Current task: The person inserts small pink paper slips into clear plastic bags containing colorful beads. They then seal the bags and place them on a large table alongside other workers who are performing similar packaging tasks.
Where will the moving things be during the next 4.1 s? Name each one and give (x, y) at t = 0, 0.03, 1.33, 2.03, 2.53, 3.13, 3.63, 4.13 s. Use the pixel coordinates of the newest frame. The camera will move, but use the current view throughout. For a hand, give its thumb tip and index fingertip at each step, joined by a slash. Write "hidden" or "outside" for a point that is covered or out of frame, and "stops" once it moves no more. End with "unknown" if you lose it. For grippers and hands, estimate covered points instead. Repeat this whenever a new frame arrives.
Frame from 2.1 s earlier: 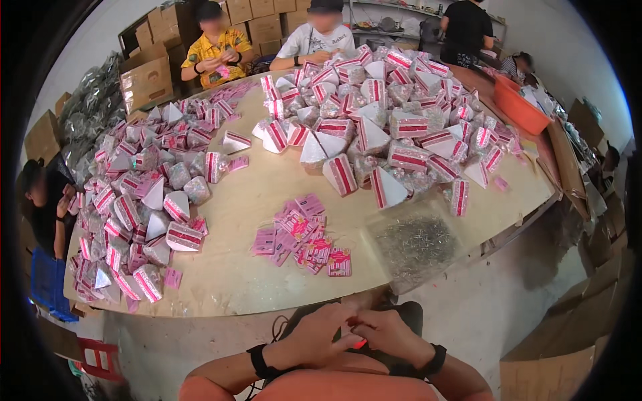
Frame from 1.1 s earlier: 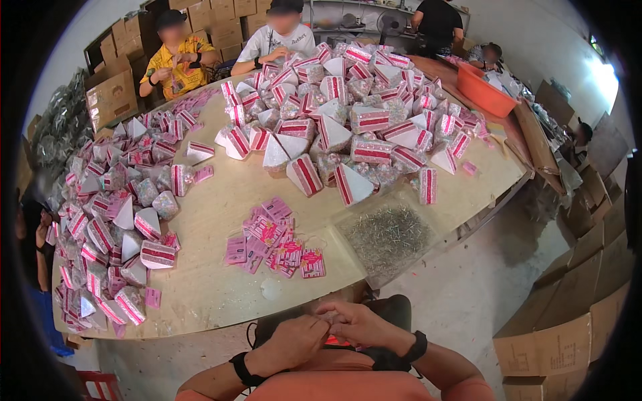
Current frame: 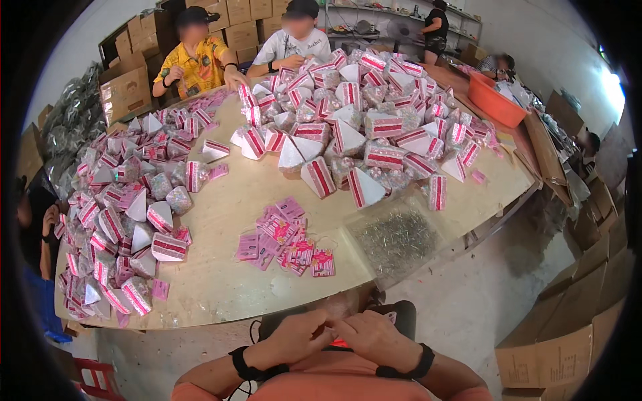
bagged cake-slice toy with colorful beads: (318, 177) (318, 177) (321, 182) (309, 189) (281, 208) (257, 241) (261, 244) (264, 246)
left hand: (333, 331)/(327, 328) (333, 332)/(328, 328) (323, 164)/(308, 160) (313, 171)/(294, 163) (271, 225)/(272, 203) (264, 264)/(241, 227) (268, 265)/(248, 230) (271, 266)/(246, 231)
right hand: (345, 335)/(342, 328) (345, 335)/(343, 329) (364, 318)/(365, 313) (374, 320)/(372, 313) (355, 302)/(353, 290) (289, 278)/(281, 265) (284, 271)/(277, 261) (289, 271)/(283, 262)

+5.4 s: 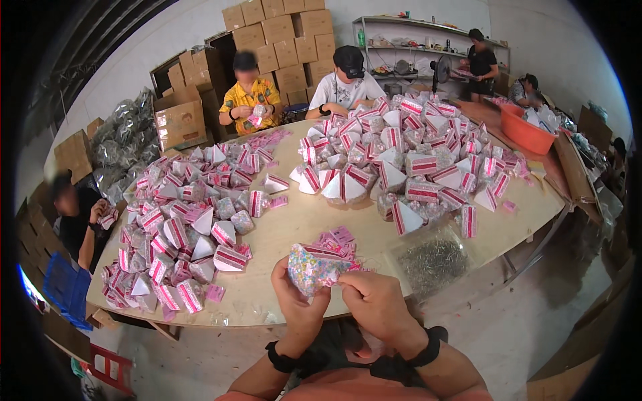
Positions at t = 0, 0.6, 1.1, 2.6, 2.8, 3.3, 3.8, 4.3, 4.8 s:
bagged cake-slice toy with colorful beads: (315, 268) (320, 270) (321, 267) (301, 268) (301, 268) (299, 270) (298, 270) (298, 272) (295, 274)
left hand: (325, 287)/(291, 256) (326, 286)/(296, 260) (327, 280)/(299, 258) (310, 284)/(289, 261) (309, 284)/(288, 261) (308, 286)/(283, 261) (308, 289)/(284, 261) stops
right hand: (349, 286)/(342, 279) (346, 286)/(342, 282) (346, 281)/(343, 278) (322, 274)/(325, 277) stops

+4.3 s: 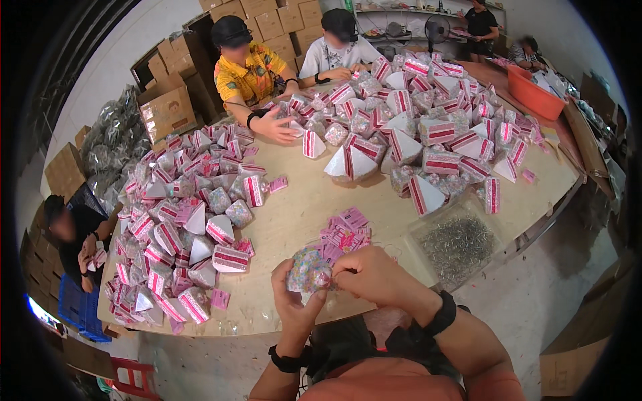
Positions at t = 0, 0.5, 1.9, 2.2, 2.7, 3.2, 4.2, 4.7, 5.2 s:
small pink paper tag: hidden hidden (315, 256) (315, 256) (315, 256) (317, 247) (325, 253) (352, 251) (361, 270)
left hand: (324, 291)/(289, 262) (324, 292)/(292, 262) (181, 213)/(175, 206) (300, 273)/(293, 250) (320, 263)/(311, 239) (319, 249)/(308, 232) (319, 264)/(321, 238) (335, 280)/(344, 261) (346, 301)/(354, 284)
right hand: (338, 275)/(338, 280) (338, 278)/(343, 278) (430, 260)/(428, 253) (464, 250)/(465, 243) (460, 239)/(459, 235) (456, 232)/(457, 227) (461, 225)/(458, 227) (407, 237)/(405, 235) (371, 243)/(365, 243)

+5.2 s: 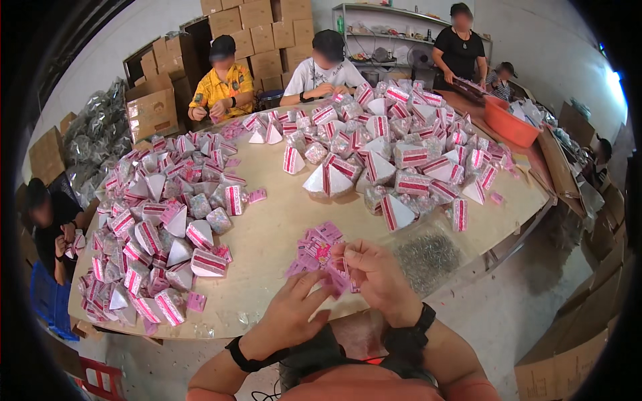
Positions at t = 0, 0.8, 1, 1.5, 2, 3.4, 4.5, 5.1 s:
bagged cake-slice toy with colorful beads: (397, 213) (397, 213) (397, 213) (397, 213) (397, 213) (399, 215) (322, 270) (310, 269)
small pink paper tag: (337, 276) (333, 277) (335, 305) (347, 316) (359, 333) (422, 318) (370, 324) hidden
left hand: (322, 305)/(330, 288) (319, 270)/(319, 270) (323, 279)/(324, 265) (323, 289)/(326, 277) (338, 285)/(332, 289) (408, 227)/(394, 197) (293, 258)/(320, 246) (312, 285)/(288, 244)
right hand: (347, 251)/(341, 252) (338, 267)/(329, 269) (335, 271)/(328, 276) (338, 283)/(336, 290) (338, 297)/(334, 276) (430, 299)/(427, 295) (356, 294)/(347, 292) (333, 285)/(326, 282)

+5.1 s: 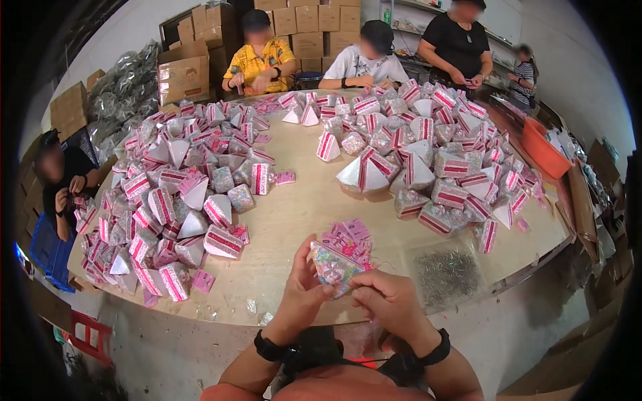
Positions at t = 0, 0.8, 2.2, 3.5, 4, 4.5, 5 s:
bagged cake-slice toy with colorful beads: (335, 268) (323, 263) (323, 267) (313, 228) stops
left hand: (336, 287)/(315, 237) (336, 288)/(281, 235) (331, 288)/(298, 244) (333, 292)/(338, 258) (334, 291)/(340, 259) (341, 263)/(338, 234) (345, 252)/(341, 226)
right hand: (358, 291)/(351, 286) (350, 291)/(346, 285) (343, 286)/(350, 281) (441, 275)/(441, 266) (458, 259)/(454, 247) (460, 260)/(463, 255) (456, 260)/(458, 259)

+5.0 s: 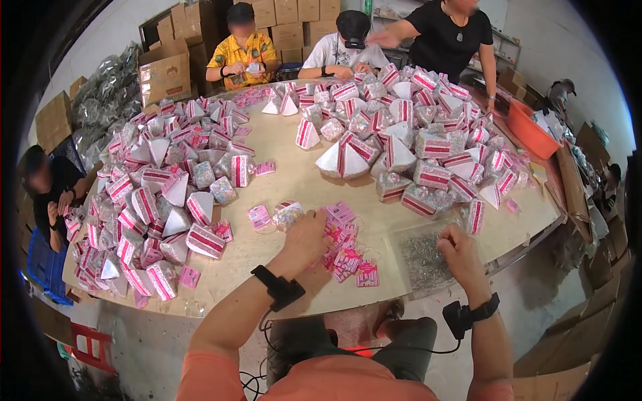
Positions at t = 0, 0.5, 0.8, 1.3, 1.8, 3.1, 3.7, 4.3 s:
small pink paper tag: (327, 231) (324, 233) (332, 258) (327, 265) (337, 257) (354, 322) hidden hidden
left hand: (328, 240)/(323, 214) (321, 231)/(322, 230) (324, 250)/(328, 250) (317, 259)/(321, 255) (332, 271)/(327, 253) (334, 285)/(324, 285) (337, 276)/(329, 290) (369, 263)/(358, 270)
right hand: (443, 243)/(445, 241) (413, 256)/(414, 256) (383, 255)/(384, 253) (365, 256)/(362, 256) (351, 256)/(346, 254) (333, 290)/(333, 279) (342, 288)/(343, 281) (370, 292)/(372, 283)

